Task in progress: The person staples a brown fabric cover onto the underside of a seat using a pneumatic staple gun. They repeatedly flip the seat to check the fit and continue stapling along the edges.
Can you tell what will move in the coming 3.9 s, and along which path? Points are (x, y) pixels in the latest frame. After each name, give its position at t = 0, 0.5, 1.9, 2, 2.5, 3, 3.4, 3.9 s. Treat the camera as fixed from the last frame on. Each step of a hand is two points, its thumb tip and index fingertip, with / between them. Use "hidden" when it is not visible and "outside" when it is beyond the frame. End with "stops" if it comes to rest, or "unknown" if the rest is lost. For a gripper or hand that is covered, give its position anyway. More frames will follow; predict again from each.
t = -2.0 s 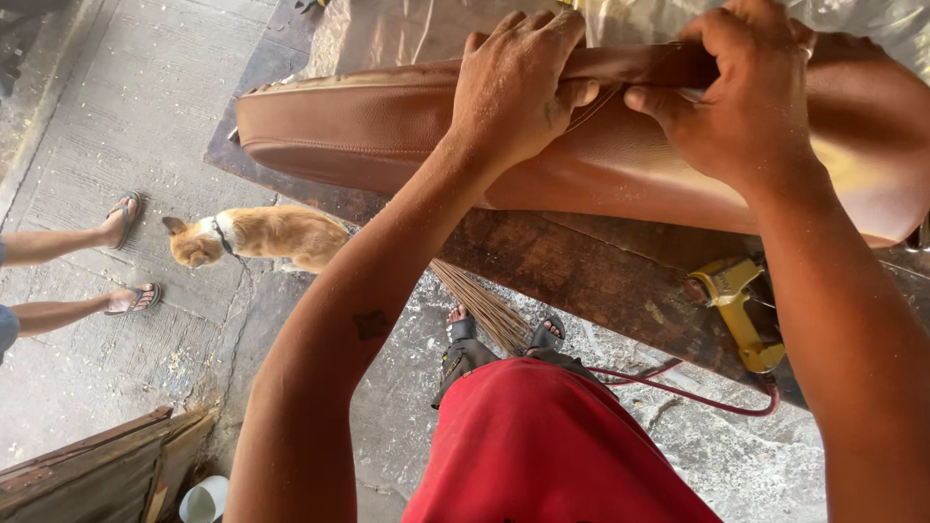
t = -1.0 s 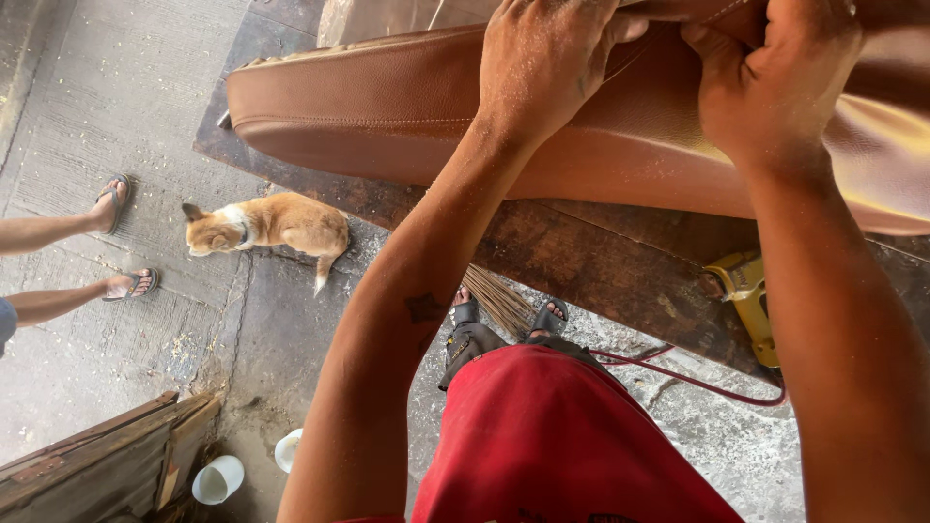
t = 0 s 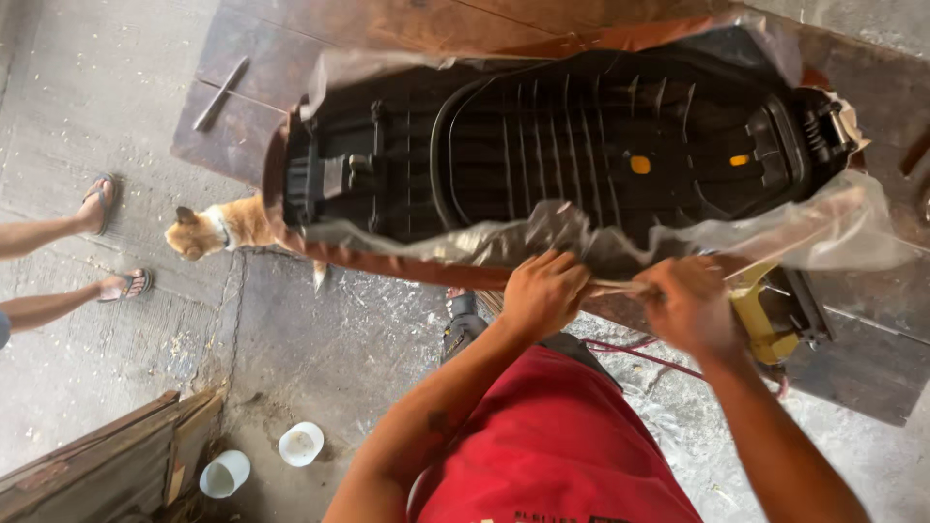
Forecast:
motorcycle seat with brown cover: (559, 157) (565, 168) (560, 173) (563, 176) (562, 178) (558, 180) stops
left hand: (584, 282)/(574, 280) (573, 303)/(558, 297) (585, 294)/(572, 293) stops
right hand: (628, 283)/(644, 279) (596, 300)/(610, 286) (600, 296)/(616, 294) (601, 294)/(616, 291) (615, 297)/(613, 301) (600, 282)/(587, 287) (705, 319)/(731, 308) (722, 301)/(753, 278)

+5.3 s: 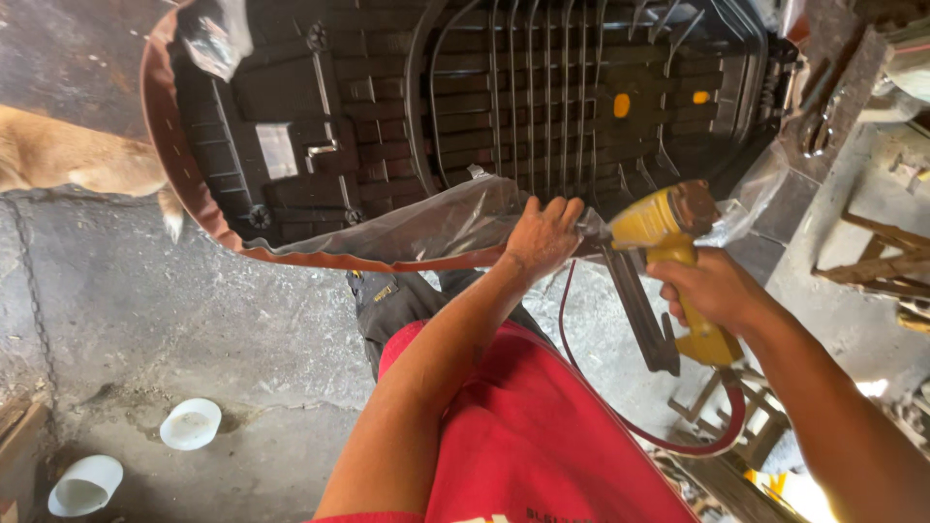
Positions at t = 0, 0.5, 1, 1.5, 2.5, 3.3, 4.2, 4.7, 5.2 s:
motorcycle seat with brown cover: (487, 116) (487, 114) (487, 114) (490, 109) (581, 111) (712, 159) (652, 143) (648, 142) (645, 141)
yellow pneumatic staple gun: (671, 269) (660, 268) (653, 270) (741, 287) (697, 244) (714, 264) stops
left hand: (566, 248)/(564, 243) (565, 245)/(562, 239) (562, 245)/(563, 236) (567, 240)/(556, 236) (584, 240)/(628, 182) (688, 180)/(694, 66) (916, 52)/(908, 25) unknown
right hand: (650, 267)/(654, 280) (640, 265)/(641, 276) (632, 267)/(632, 274) (728, 288)/(720, 287) (660, 252)/(706, 224) (872, 149)/outside unknown

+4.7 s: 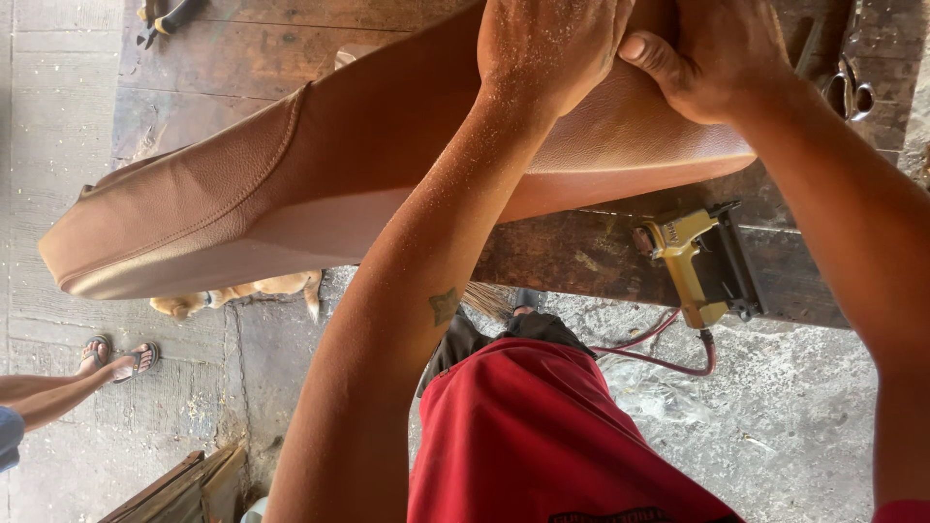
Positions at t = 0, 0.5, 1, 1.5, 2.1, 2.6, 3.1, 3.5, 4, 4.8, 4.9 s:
motorcycle seat with brown cover: (413, 156) (417, 156) (441, 244) (404, 180) (419, 193) (426, 190) (410, 194) (405, 200) (404, 201) (395, 203) (392, 203)
yellow pneumatic staple gun: (695, 264) (695, 264) (695, 264) (695, 264) (695, 264) (695, 264) (695, 264) (695, 264) (695, 264) (735, 262) (731, 284)

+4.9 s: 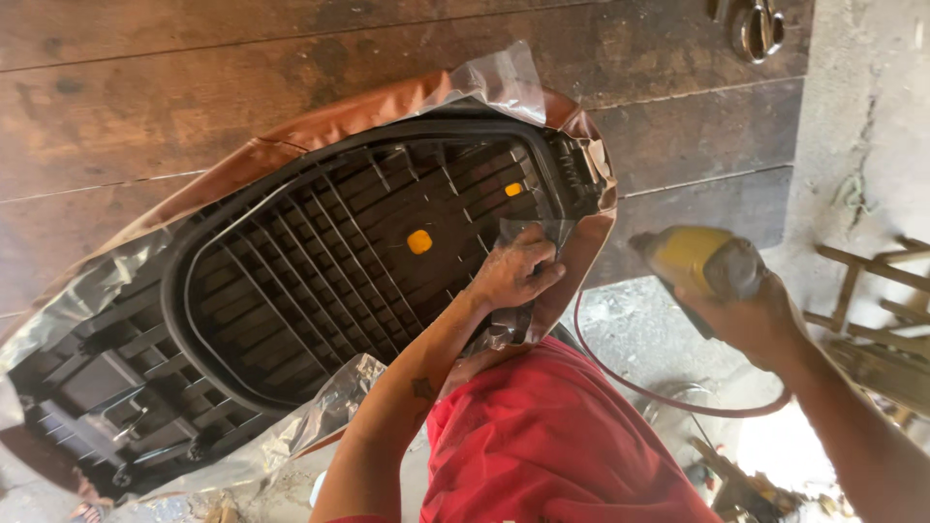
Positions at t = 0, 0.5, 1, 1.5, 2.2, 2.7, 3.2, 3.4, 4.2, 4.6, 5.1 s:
motorcycle seat with brown cover: (320, 276) (324, 278) (327, 285) (325, 285) (318, 281) (574, 214) (470, 235) (387, 172) (560, 176) (550, 181) (584, 203)
yellow pneumatic staple gun: (705, 273) (660, 265) (656, 262) (712, 259) (700, 188) (695, 238) stops
left hand: (561, 273)/(547, 266) (567, 274)/(551, 269) (570, 274)/(556, 268) (574, 273)/(557, 266) (469, 357)/(455, 324) (452, 514)/(347, 360) outside (185, 309)/(192, 213) (303, 331)/(193, 302) (349, 284)/(292, 221) (343, 275)/(204, 222)
right hand: (678, 289)/(706, 249) (654, 301)/(656, 286) (656, 306)/(653, 297) (692, 288)/(716, 262) (652, 205)/(694, 147) (540, 263)/(515, 219) (927, 213)/outside (793, 196)/(794, 60) (718, 133)/(705, 34) (712, 156)/outside (397, 241)/(373, 125)

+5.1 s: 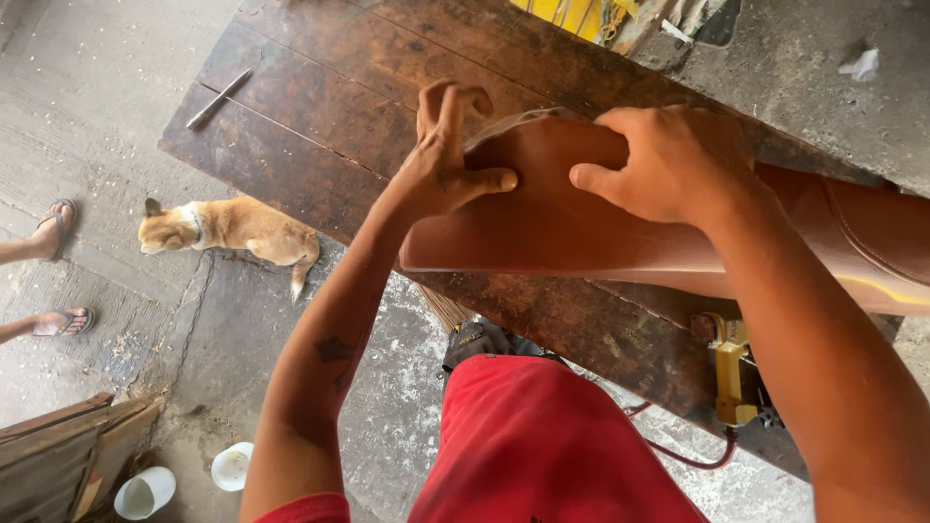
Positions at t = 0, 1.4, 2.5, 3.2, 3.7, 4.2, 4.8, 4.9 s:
motorcycle seat with brown cover: (697, 225) (689, 219) (723, 227) (709, 214) (681, 206) (686, 178) stops
left hand: (518, 187)/(489, 104) (529, 149)/(505, 122) (496, 161)/(490, 135) (530, 116)/(493, 112) (549, 114)/(534, 95) (508, 120)/(491, 105) (495, 118)/(485, 89) (490, 115)/(483, 92)
right hand: (576, 175)/(603, 118) (571, 167)/(561, 92) (552, 146)/(559, 116) (548, 111)/(584, 87) (578, 79)/(601, 98) (523, 102)/(546, 43) (493, 223)/(509, 76) (492, 222)/(508, 76)

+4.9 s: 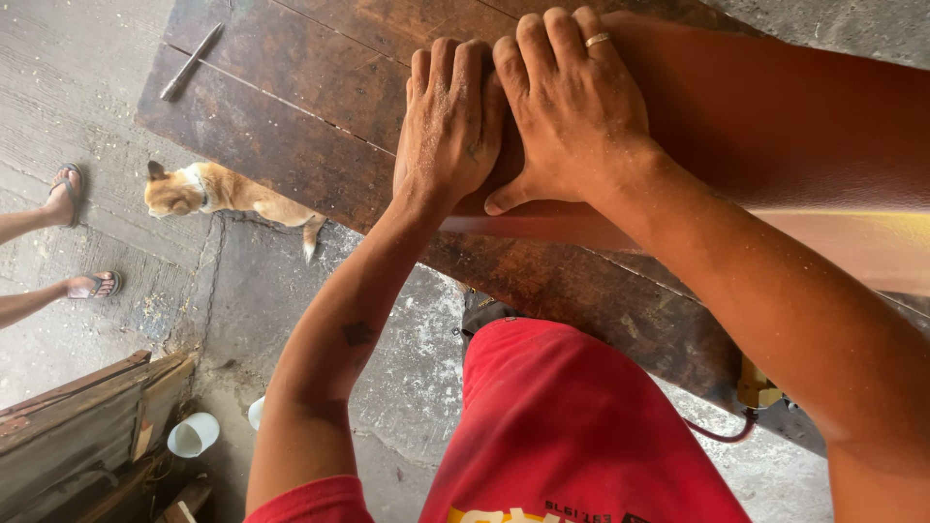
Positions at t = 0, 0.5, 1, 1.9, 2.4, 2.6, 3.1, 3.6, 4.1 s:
motorcycle seat with brown cover: (727, 153) (724, 154) (725, 154) (715, 162) (709, 192) (703, 205) (696, 231) (699, 232) (704, 247)
left hand: (497, 78)/(488, 49) (492, 81)/(489, 63) (484, 65)/(480, 69) (513, 109)/(493, 82) (507, 143)/(482, 127) (504, 167)/(499, 125) (497, 203)/(497, 174) (503, 196)/(513, 166) (492, 219)/(478, 193)
right hand: (502, 201)/(518, 28) (499, 202)/(516, 31) (491, 194)/(526, 53) (494, 189)/(543, 87) (483, 218)/(527, 107) (485, 234)/(521, 114) (487, 256)/(502, 104) (492, 257)/(494, 90) (756, 306)/(802, 206)

